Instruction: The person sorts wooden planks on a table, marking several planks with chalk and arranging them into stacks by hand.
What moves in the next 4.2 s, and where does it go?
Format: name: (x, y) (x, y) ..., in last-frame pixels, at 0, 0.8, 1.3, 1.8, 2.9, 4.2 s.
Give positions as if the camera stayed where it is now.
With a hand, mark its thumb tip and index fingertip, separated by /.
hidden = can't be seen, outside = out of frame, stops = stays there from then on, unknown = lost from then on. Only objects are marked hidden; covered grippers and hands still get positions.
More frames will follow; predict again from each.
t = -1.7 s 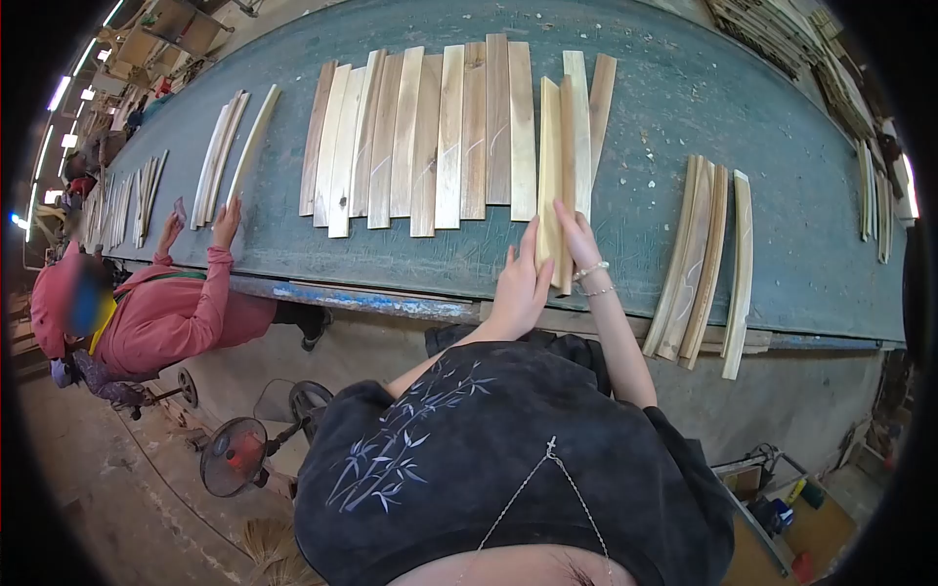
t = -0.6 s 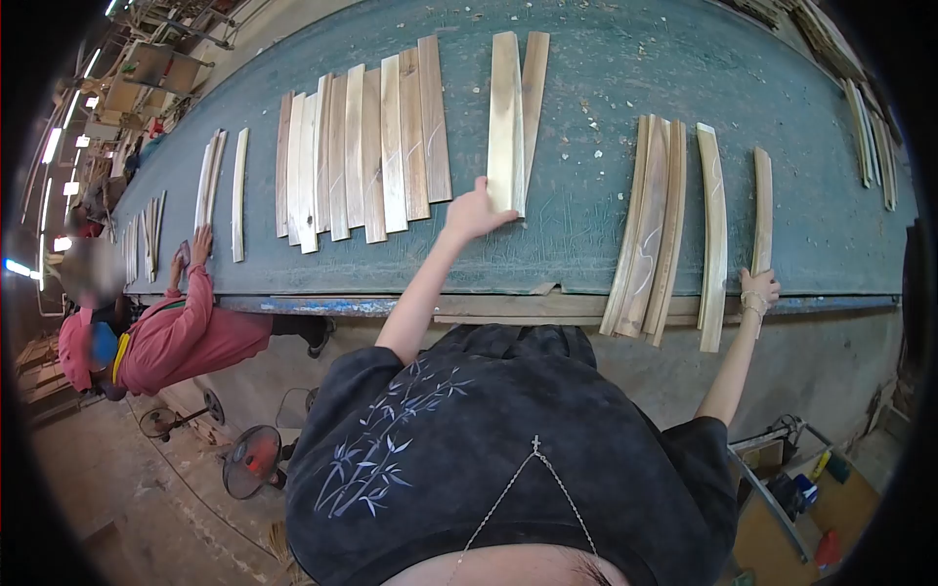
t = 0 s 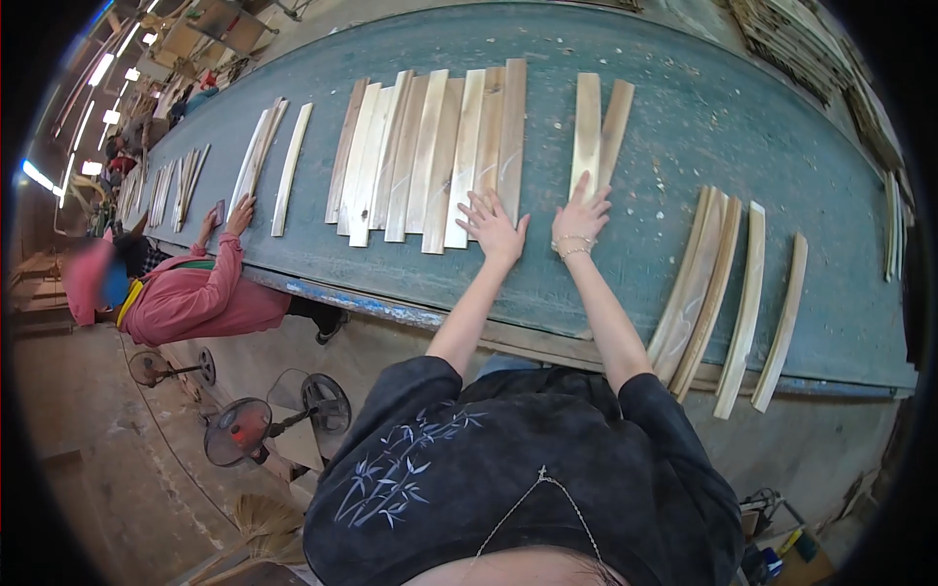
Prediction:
stack of pale and brown planks: (592, 138) (538, 199) (553, 210) (553, 215) (563, 163) (627, 67)
left hand: (523, 214)/(484, 189) (527, 281)/(529, 273) (501, 230)/(472, 200) (527, 297)/(522, 283) (559, 164)/(558, 158) (628, 58)/(630, 68)
right hand: (565, 205)/(589, 173) (546, 255)/(574, 230) (534, 269)/(559, 251) (540, 262)/(558, 250) (730, 290)/(740, 284) (769, 355)/(777, 354)

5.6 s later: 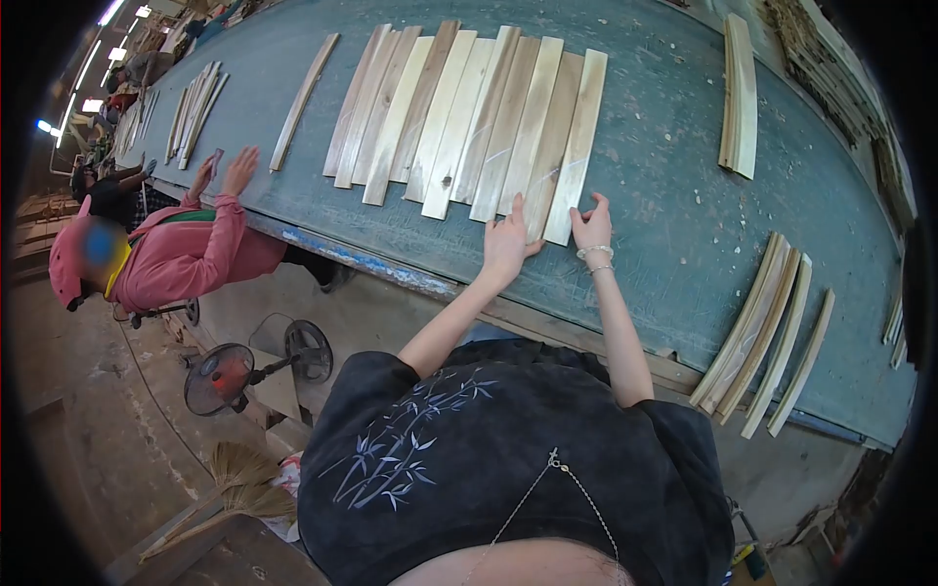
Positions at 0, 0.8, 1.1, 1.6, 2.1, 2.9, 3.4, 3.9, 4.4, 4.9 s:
tan chalk-marked plank: (553, 148) (495, 125) (491, 125) (486, 135) (513, 171) (705, 285) (691, 309) (685, 313) (692, 320) (696, 333)
bundle of wooden planks: (577, 146) (535, 122) (547, 118) (547, 130) (541, 174) (549, 182) stops
left hand: (541, 239)/(516, 193) (489, 221)/(458, 183) (486, 219)/(468, 176) (472, 225)/(465, 200) (487, 260)/(489, 241) (705, 359)/(706, 340) (691, 386)/(688, 369) (681, 396)/(678, 382) (680, 388)/(664, 380) (684, 399)/(675, 379)
right hand: (570, 211)/(591, 195) (499, 206)/(525, 169) (521, 208)/(535, 170) (525, 223)/(553, 192) (521, 255)/(559, 242) (788, 416)/(791, 421) (788, 406)/(794, 410) (787, 407)/(790, 412) (803, 437)/(799, 436) (704, 304)/(707, 303)

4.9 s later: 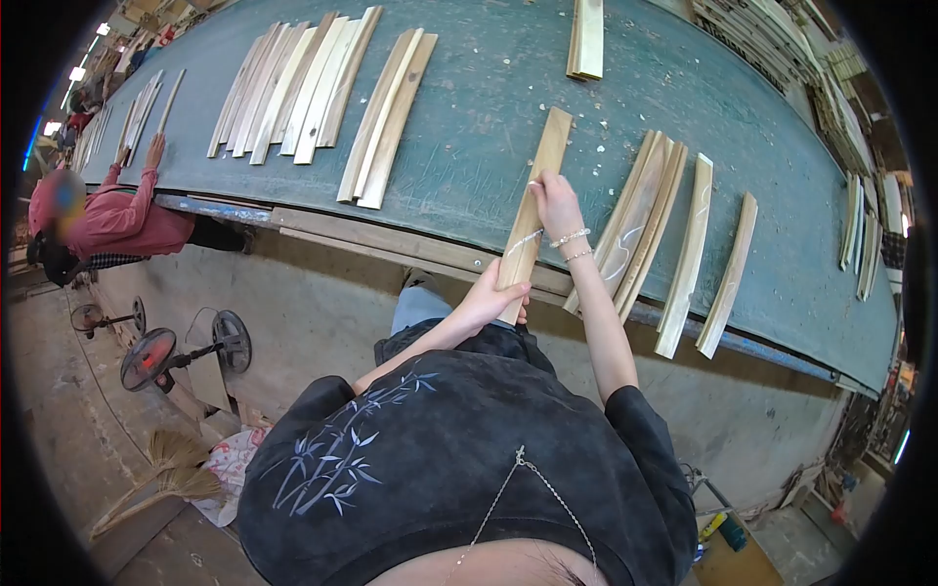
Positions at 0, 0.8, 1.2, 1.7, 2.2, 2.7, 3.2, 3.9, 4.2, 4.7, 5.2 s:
pale chalk-marked plank: (692, 256) (692, 256) (692, 256) (692, 256) (683, 184) (515, 171) (523, 180) stops
tan chalk-marked plank: (533, 214) (526, 212) (588, 214) (692, 237) (668, 188) (509, 170) (509, 178) stops
bundle of wooden planks: (387, 117) (387, 117) (387, 117) (387, 117) (383, 106) (370, 113) (367, 111) (334, 94) (336, 97) stops
narrow tan plank: (347, 76) (347, 76) (347, 76) (347, 76) (347, 76) (347, 76) (358, 86) (370, 101) (372, 103) stops
pale plank with a dark knot: (325, 91) (325, 91) (325, 91) (325, 91) (325, 91) (325, 91) (325, 91) (323, 88) (348, 107) (335, 117) (333, 113)
left hand: (529, 284)/(519, 268) (519, 283)/(511, 269) (559, 320)/(548, 287) (532, 270)/(535, 236) (371, 176)/(358, 159) (323, 140)/(302, 127) (321, 160)/(322, 139) (305, 156)/(289, 132) (322, 192)/(329, 165) (306, 164)/(320, 170) (304, 157)/(319, 165)
right hand: (539, 184)/(543, 183) (535, 251)/(544, 252) (548, 239)/(585, 229) (676, 267)/(706, 258) (633, 230)/(659, 218) (505, 219)/(537, 191) (384, 135)/(410, 142) (336, 152)/(366, 120) (331, 137)/(372, 121) stops

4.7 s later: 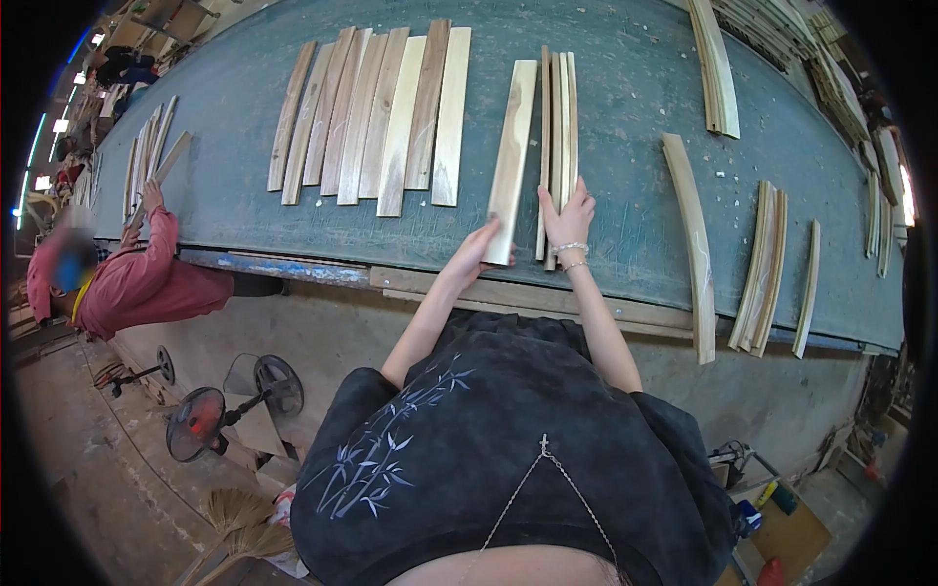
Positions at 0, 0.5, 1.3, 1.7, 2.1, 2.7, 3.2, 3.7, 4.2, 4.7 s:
bundle of wooden planks: (560, 155) (549, 153) (556, 151) (563, 137) (599, 131) (695, 70) stops
pale plank with a dark knot: (511, 161) (510, 156) (507, 152) (546, 135) (580, 139) (698, 61) (704, 81) stops
left hand: (500, 224)/(508, 229) (492, 214)/(508, 223) (501, 219)/(500, 217) (539, 257)/(532, 223) (590, 147)/(583, 153) (706, 55)/(694, 63) (667, 79)/(645, 56) (420, 189)/(382, 178) (397, 205)/(384, 186) (427, 184)/(408, 156)
right hand: (539, 193)/(585, 180) (538, 194)/(579, 178) (543, 209)/(577, 177) (537, 201)/(594, 174) (576, 180)/(593, 171) (743, 246)/(748, 241) (739, 181)/(743, 172) (666, 198)/(671, 182) (442, 193)/(469, 157) (443, 197)/(467, 153)

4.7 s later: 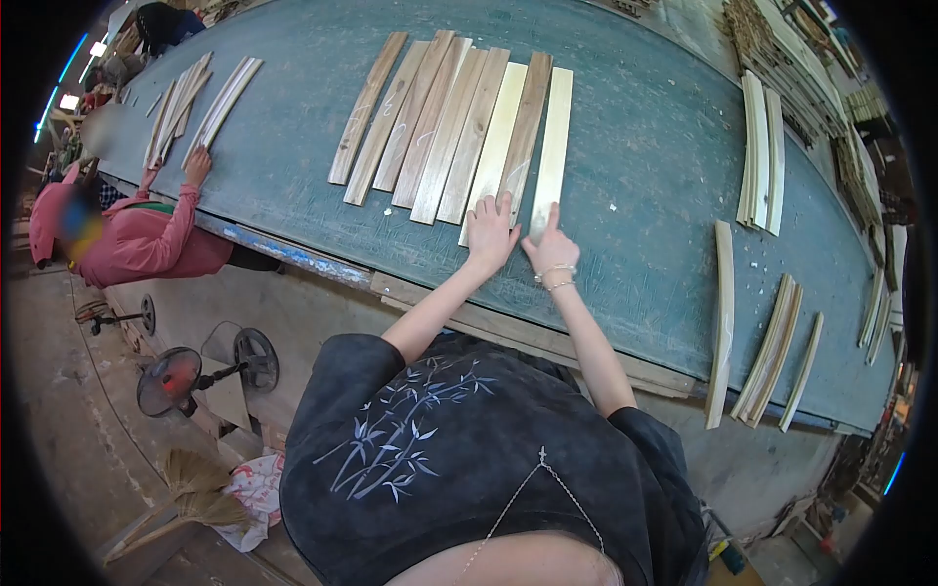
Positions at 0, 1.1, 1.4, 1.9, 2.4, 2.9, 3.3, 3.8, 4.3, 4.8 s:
pale chalk-marked plank: (727, 325) (727, 325) (727, 325) (727, 325) (727, 325) (727, 325) (728, 326) (722, 335) (709, 307) (696, 306)
tan chalk-marked plank: (723, 325) (723, 325) (723, 325) (723, 325) (723, 325) (723, 325) (725, 325) (719, 329) (707, 303) (692, 306)
brown chalk-marked plank: (522, 139) (587, 213) (603, 226) (623, 242) (603, 246) (594, 250) (673, 276) (718, 327) (708, 311) (693, 305)
cream wooden plank: (553, 152) (617, 208) stops
left hand: (516, 225)/(506, 193) (613, 259)/(624, 263) (636, 282)/(628, 282) (668, 313)/(637, 277) (633, 324)/(601, 275) (616, 329)/(590, 281) (661, 363)/(658, 306) (720, 400)/(711, 353) (714, 379)/(696, 342) (704, 382)/(688, 339)
right hand: (526, 241)/(559, 204) (754, 268)/(758, 258) (752, 267)/(755, 260) (680, 264)/(678, 256) (618, 253)/(626, 256) (622, 305)/(629, 303) (737, 356)/(749, 353) (745, 287)/(767, 280) (709, 338)/(733, 320) (706, 311)/(683, 308)

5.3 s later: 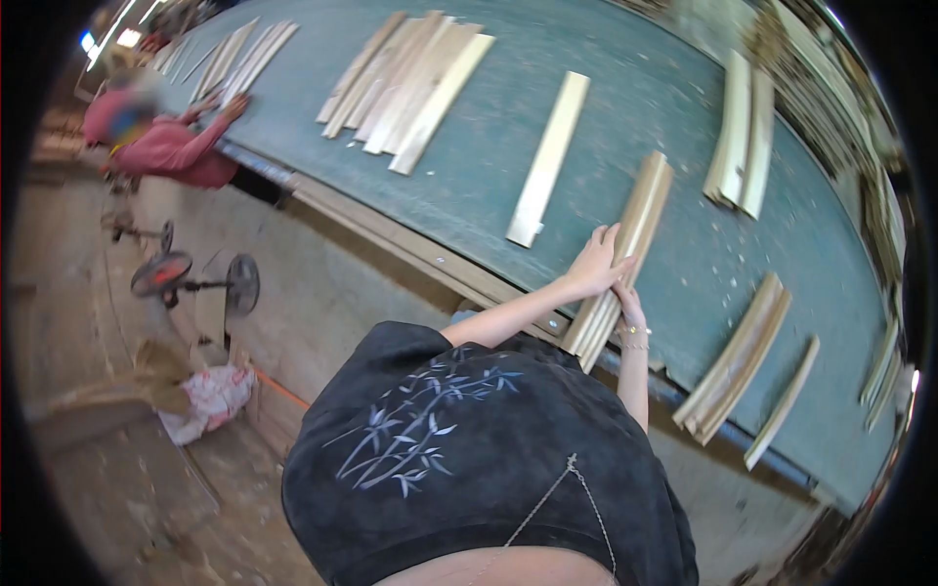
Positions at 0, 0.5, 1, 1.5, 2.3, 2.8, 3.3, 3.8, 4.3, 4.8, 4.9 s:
pale yellow plank: (441, 103) (444, 98) (435, 125) (418, 133) (432, 135) (472, 177) (483, 172) (454, 184) (451, 184) (466, 190) (466, 191)
left hand: (632, 261)/(611, 221) (414, 160)/(395, 138) (399, 161)/(425, 177) (379, 166)/(400, 174) (384, 167)/(424, 187) (346, 175)/(437, 190) (347, 170)/(428, 197) (401, 197)/(449, 229) (407, 230)/(433, 212) (383, 234)/(417, 201) (378, 237)/(419, 201)
right hand: (612, 279)/(607, 274) (591, 277)/(628, 272) (560, 226)/(584, 206) (544, 245)/(548, 224) (549, 217)/(550, 218) (510, 94)/(489, 77) (517, 97)/(503, 80) (484, 160)/(486, 159) (493, 158)/(484, 161) (480, 123)/(465, 122) (478, 119)/(463, 117)

